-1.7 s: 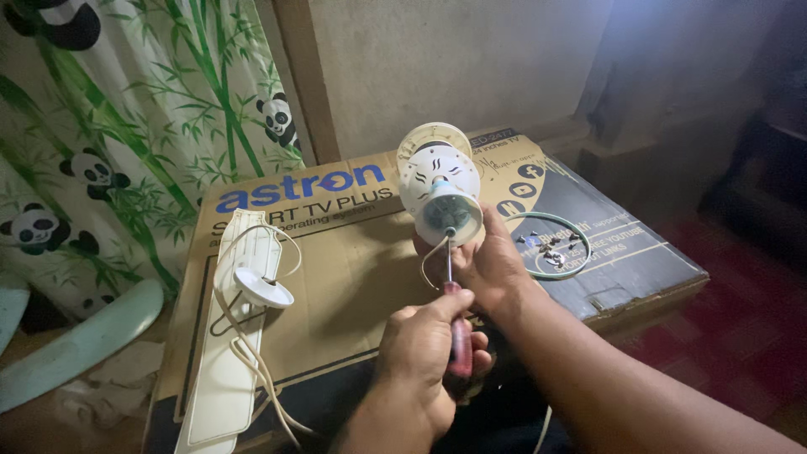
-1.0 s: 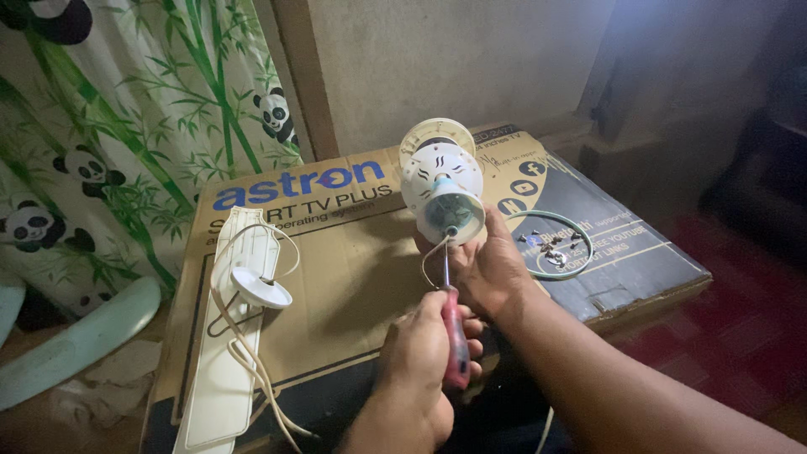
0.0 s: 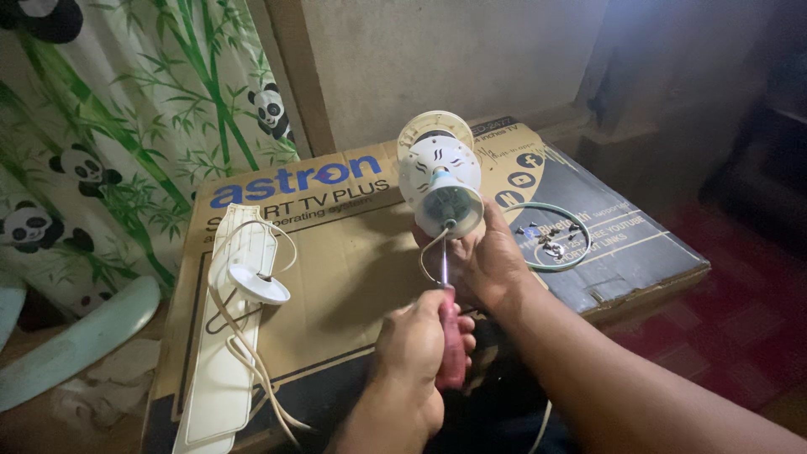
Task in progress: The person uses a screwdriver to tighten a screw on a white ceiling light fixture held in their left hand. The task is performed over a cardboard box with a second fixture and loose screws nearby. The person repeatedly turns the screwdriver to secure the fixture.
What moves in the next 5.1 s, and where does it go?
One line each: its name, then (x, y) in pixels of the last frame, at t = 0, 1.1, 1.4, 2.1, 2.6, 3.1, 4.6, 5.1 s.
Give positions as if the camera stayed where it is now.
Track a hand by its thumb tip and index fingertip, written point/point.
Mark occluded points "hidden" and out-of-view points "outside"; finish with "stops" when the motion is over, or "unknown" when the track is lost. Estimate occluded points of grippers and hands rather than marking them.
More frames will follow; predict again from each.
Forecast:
red-handled screwdriver: (448, 311) (444, 297) (450, 306) (438, 300) (444, 295) (459, 314) (460, 309) (462, 316)
left hand: (445, 288)/(457, 306) (444, 294)/(449, 315) (445, 287)/(451, 314) (464, 303)/(457, 308) (451, 297)/(460, 319) (453, 300)/(456, 318) (466, 300)/(453, 316) (459, 299)/(463, 314)

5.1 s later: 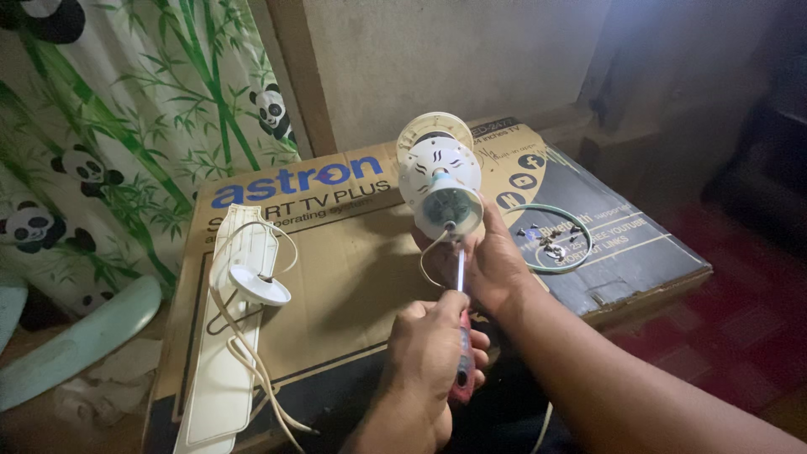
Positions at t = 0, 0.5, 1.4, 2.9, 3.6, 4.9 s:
left hand: (461, 300)/(465, 316) (464, 303)/(478, 323) (469, 296)/(475, 316) (456, 310)/(475, 318) (455, 302)/(469, 310) (486, 294)/(466, 309)

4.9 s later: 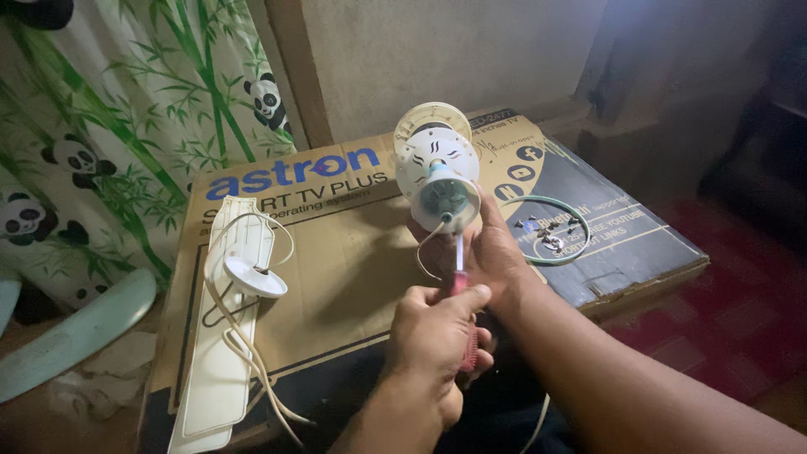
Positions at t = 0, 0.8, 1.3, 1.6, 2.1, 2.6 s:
red-handled screwdriver: (462, 293) (445, 299) (453, 302) (453, 296) (451, 294) (442, 291)
left hand: (483, 283)/(462, 300) (435, 283)/(456, 296) (452, 271)/(453, 299) (447, 276)/(462, 295) (443, 278)/(461, 297) (433, 274)/(455, 295)
right hand: (480, 184)/(424, 192) (482, 186)/(436, 191) (479, 181)/(429, 187) (478, 181)/(428, 188) (477, 182)/(429, 191) (467, 203)/(426, 227)

